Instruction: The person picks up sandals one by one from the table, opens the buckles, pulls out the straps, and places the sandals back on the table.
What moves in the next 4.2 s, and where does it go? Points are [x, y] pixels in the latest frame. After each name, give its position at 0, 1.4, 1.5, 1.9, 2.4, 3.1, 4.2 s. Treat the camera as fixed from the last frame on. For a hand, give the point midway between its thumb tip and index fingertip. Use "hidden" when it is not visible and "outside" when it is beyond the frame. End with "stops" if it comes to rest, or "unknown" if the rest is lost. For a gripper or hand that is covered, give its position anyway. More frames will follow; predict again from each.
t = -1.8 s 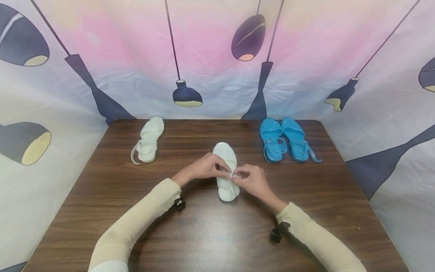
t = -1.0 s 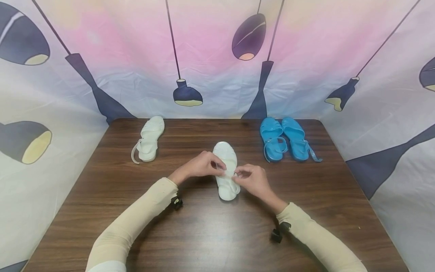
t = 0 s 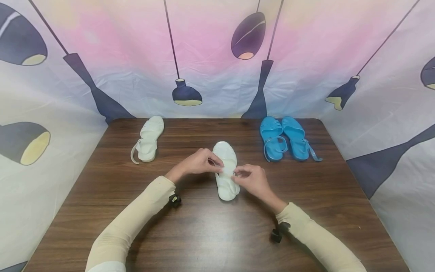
left hand: [217, 170] [227, 160] [228, 159] [224, 153] [213, 166] [219, 182] [215, 179]
right hand: [228, 176] [237, 170] [238, 169] [238, 169] [237, 172] [230, 175] [226, 173]

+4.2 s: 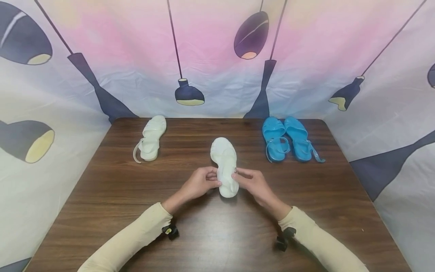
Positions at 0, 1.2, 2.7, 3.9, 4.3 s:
white sandal: [226, 167] [207, 151] [176, 134] [171, 135] [176, 133]
left hand: [216, 179] [196, 161] [154, 135] [137, 140] [137, 140]
right hand: [228, 173] [208, 157] [178, 136] stops

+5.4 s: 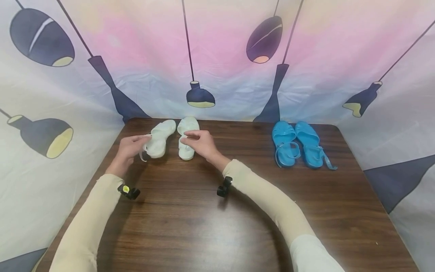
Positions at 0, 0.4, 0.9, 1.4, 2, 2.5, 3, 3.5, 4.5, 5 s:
white sandal: [160, 138] [165, 133] [183, 134] [198, 138] [218, 145] [228, 154] [231, 162] stops
left hand: [143, 137] [148, 133] [167, 137] [183, 140] [204, 150] [216, 159] [220, 166] [220, 169] [218, 170] [213, 171]
right hand: [176, 137] [167, 137] [178, 136] [195, 142] [216, 152] [226, 161] [230, 167] [231, 170] [230, 166] [219, 166]

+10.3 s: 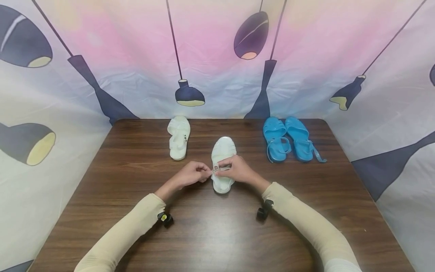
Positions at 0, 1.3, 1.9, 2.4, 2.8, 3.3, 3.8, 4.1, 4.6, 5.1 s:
left hand: [205, 175] [206, 173] [207, 171] [206, 174] [206, 170] [206, 170] [206, 168] [205, 165] [206, 163] [209, 162]

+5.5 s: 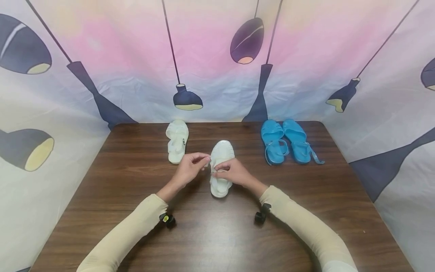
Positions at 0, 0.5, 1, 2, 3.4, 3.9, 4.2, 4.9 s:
left hand: [204, 158] [192, 170] [191, 180] [212, 171] stops
right hand: [208, 173] [208, 173] [209, 172] [215, 170] [220, 170] [216, 166] [210, 169] [218, 168]

